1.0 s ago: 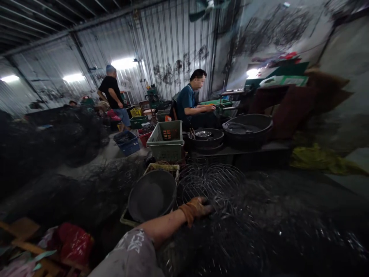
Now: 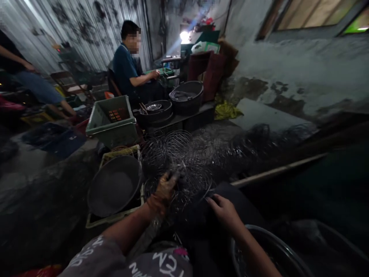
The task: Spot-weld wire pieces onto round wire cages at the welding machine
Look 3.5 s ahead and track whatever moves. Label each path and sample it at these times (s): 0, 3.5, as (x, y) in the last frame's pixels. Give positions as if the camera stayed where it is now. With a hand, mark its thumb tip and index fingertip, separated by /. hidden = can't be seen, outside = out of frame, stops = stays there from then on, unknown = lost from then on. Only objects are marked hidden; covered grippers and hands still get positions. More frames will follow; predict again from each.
round wire rack: (187, 183) (349, 238)
left hand: (181, 172)/(180, 174) (346, 238)/(295, 189)
right hand: (207, 196)/(207, 202) outside

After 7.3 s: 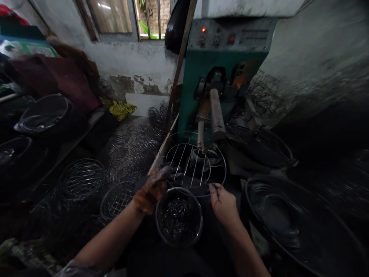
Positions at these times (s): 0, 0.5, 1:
round wire rack: (193, 164) (183, 149) (187, 147)
right hand: (208, 186)/(204, 189) (208, 159)/(208, 161) (209, 154)/(208, 155)

